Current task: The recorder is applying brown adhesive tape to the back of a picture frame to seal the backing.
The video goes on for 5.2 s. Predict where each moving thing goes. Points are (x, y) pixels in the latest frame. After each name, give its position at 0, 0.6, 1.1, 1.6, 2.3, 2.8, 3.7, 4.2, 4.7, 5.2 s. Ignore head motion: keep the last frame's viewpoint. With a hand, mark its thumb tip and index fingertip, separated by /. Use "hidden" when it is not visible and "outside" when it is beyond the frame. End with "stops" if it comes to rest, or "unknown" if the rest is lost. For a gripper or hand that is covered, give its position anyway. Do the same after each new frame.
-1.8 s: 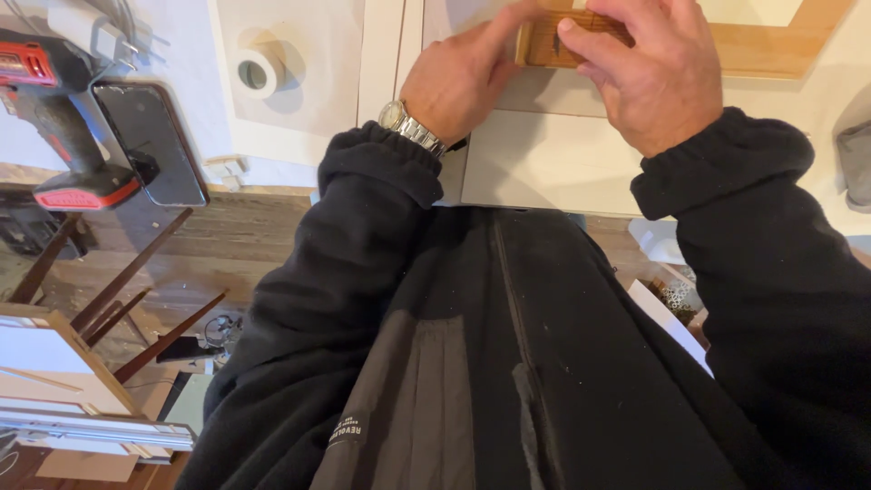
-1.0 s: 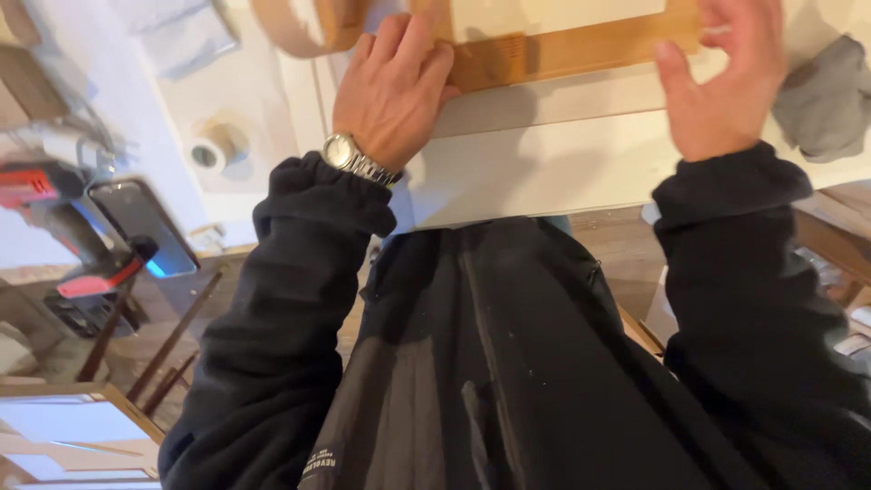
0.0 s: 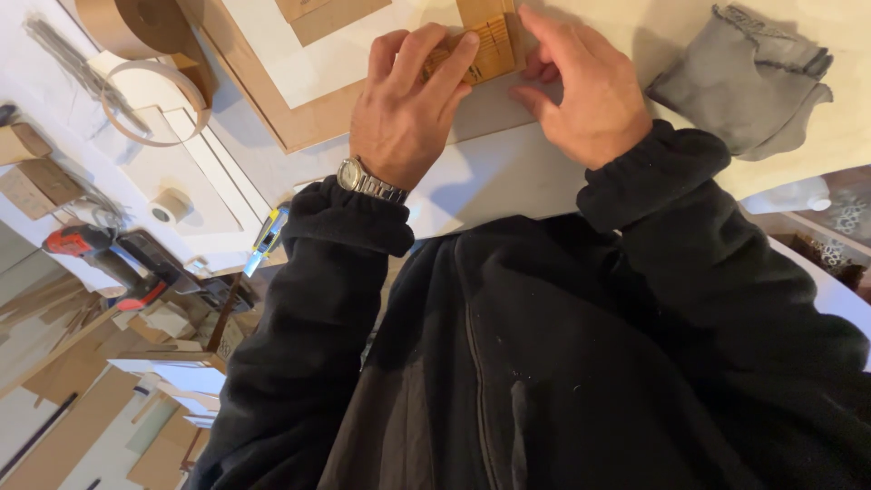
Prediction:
small wooden block: (470, 57) (468, 60) (468, 58) (467, 59) (469, 72) (470, 74) (458, 68) (433, 72) (468, 71) (409, 246)
gray cloth: (746, 84) (746, 84) (746, 84) (686, 51) (523, 104) (547, 121) (539, 113) (532, 114) (542, 81) (752, 149)
left hand: (463, 94)/(472, 39) (461, 95)/(471, 42) (460, 98)/(468, 43) (461, 94)/(463, 45) (457, 99)/(463, 50) (455, 105)/(463, 53) (491, 103)/(477, 54) (485, 85)/(480, 46) (472, 106)/(463, 62) (401, 267)/(398, 221)
right hand: (517, 97)/(524, 14) (519, 39)/(527, 47) (562, 66)/(573, 62) (685, 106)/(695, 75) (525, 68)/(521, 58) (519, 51)/(545, 69) (521, 55)/(534, 61) (517, 54)/(533, 64) (544, 100)/(557, 60) (791, 158)/(752, 105)

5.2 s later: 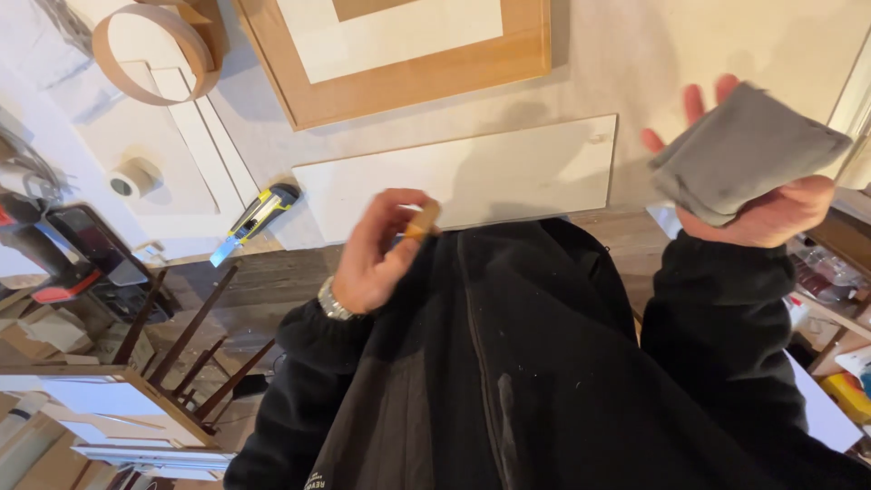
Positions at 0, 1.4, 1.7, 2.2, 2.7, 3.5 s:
small wooden block: (422, 222) (454, 194) (450, 187) (445, 177) (186, 162) (177, 169)
gray cloth: (746, 150) (541, 83) (552, 125) (562, 106) (534, 93) (361, 149)
left hand: (414, 242)/(415, 195) (459, 209)/(458, 154) (459, 190)/(453, 127) (449, 192)/(437, 138) (237, 165)/(239, 150) (268, 168)/(272, 131)
right hand: (787, 154)/(755, 107) (572, 82)/(559, 62) (569, 109)/(558, 91) (563, 108)/(558, 90) (569, 86)/(565, 68) (421, 109)/(427, 99)

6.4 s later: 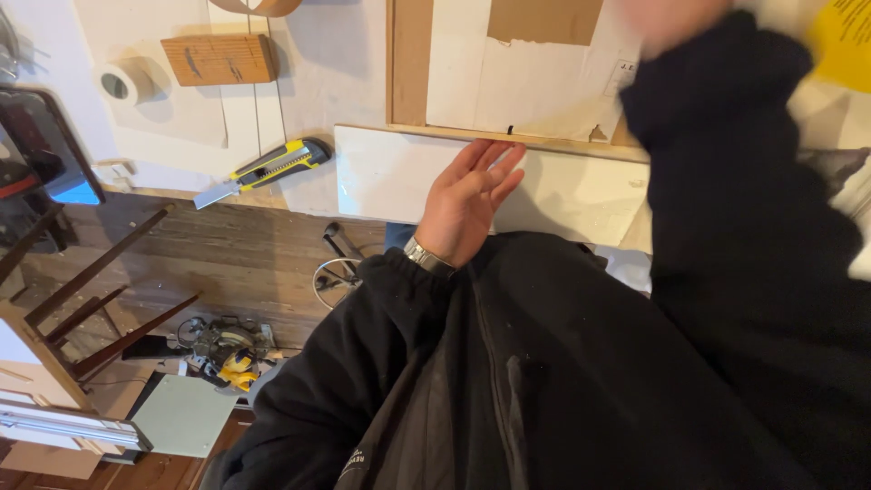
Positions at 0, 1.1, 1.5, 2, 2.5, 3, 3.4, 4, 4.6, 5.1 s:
wooden picture frame: (524, 48) (546, 12) stops
roll of brown tape: (256, 5) (256, 5) (256, 5) (256, 5) (256, 5) (256, 5) outside (386, 6) (730, 189) (772, 144)
left hand: (490, 175)/(502, 135) (457, 200)/(471, 183) (471, 190)/(481, 162) (509, 129)/(521, 98) (498, 133)/(509, 106) (244, 84)/(168, 13) outside (178, 53)/(167, 13) (373, 112)/(374, 93) (367, 89)/(359, 93)

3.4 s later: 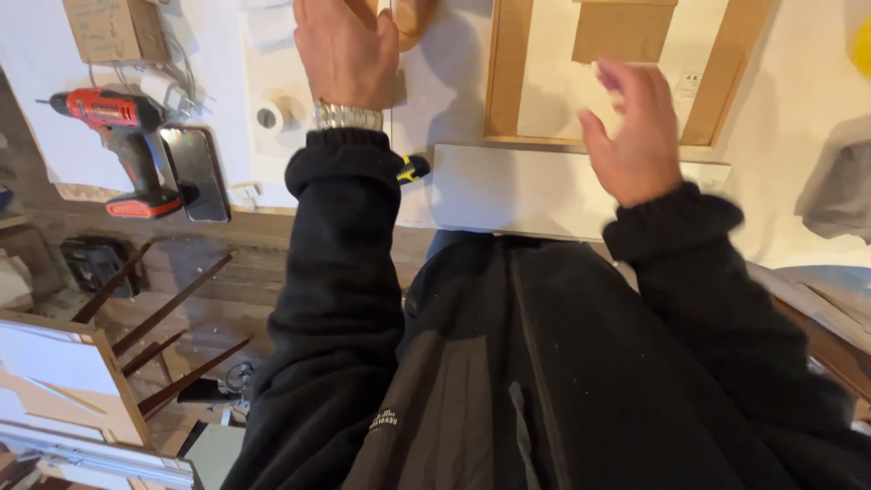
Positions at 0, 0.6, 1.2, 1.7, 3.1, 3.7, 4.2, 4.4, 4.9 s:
roll of brown tape: (400, 19) (511, 57) (813, 192) (840, 143) (818, 125) stops
left hand: (391, 14)/outside (326, 103)/(320, 73) (471, 146)/(469, 130) (465, 127)/(457, 131) (456, 115)/(445, 103) (492, 111)/(472, 94) (494, 114)/(472, 94) (494, 113)/(473, 92) (496, 122)/(500, 106)
right hand: (587, 112)/(602, 63) (532, 61)/(537, 6) (783, 191)/(849, 156) outside/(854, 94) (518, 104)/(539, 104) (514, 106)/(535, 103) (513, 105)/(534, 103) (513, 104)/(535, 103) (547, 123)/(572, 98)

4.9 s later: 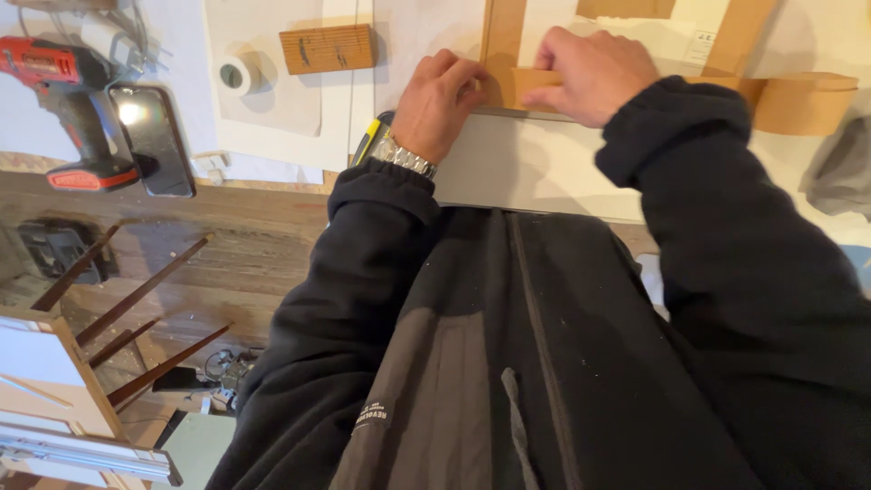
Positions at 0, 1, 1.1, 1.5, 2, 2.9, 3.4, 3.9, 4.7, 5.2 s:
roll of brown tape: (803, 105) (803, 105) (803, 105) (803, 105) (803, 105) (797, 106) (821, 105) (870, 111) (548, 58) (331, 38)
left hand: (477, 93)/(482, 76) (479, 93)/(484, 74) (479, 92)/(482, 74) (475, 91)/(481, 73) (471, 94)/(477, 76) (462, 98)/(469, 75) (662, 131)/(706, 98) (662, 203)/(688, 128) (478, 269)/(492, 197) (440, 162)/(442, 144)
right hand: (530, 95)/(556, 69) (738, 90)/(761, 74) (737, 91)/(760, 75) (730, 89)/(751, 90) (703, 101)/(739, 71) (802, 141)/(829, 79) (799, 108)/(854, 67) (782, 107)/(741, 101) (479, 33)/(470, 13) (531, 2)/outside

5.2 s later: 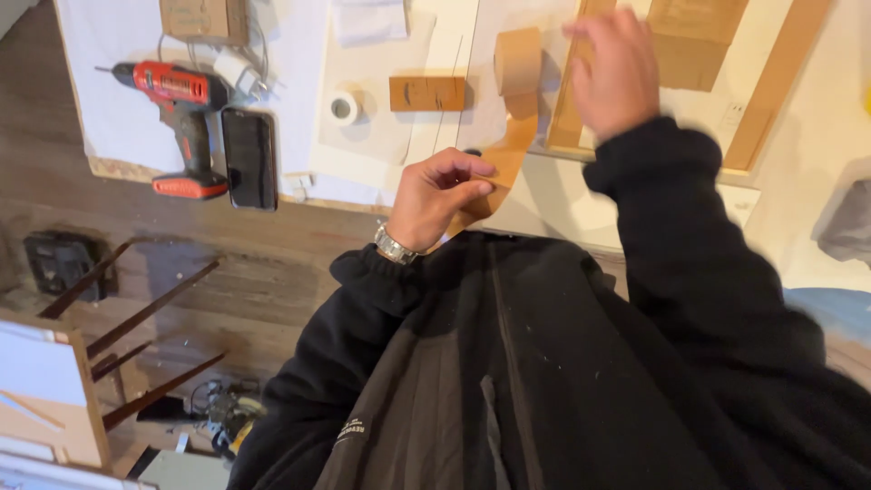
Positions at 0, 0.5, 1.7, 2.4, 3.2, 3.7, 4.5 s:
yellow and black utility knife: (472, 155) hidden (439, 198) (540, 186) (707, 152) (817, 213) (805, 202)
strip of brown tape: hidden hidden hidden hidden (467, 177) (408, 159) (583, 210)
left hand: (485, 186)/(489, 171) (514, 162)/(513, 148) (442, 119)/(444, 112) (485, 155)/(478, 88) (490, 165)/(481, 104) (361, 127)/(345, 81) (515, 178)/(508, 166)
right hand: (571, 68)/(568, 41) (528, 170)/(535, 157) (463, 214)/(448, 195) (547, 211)/(555, 185) (667, 204)/(659, 186) (799, 243)/(830, 229) (646, 250)/(647, 236)

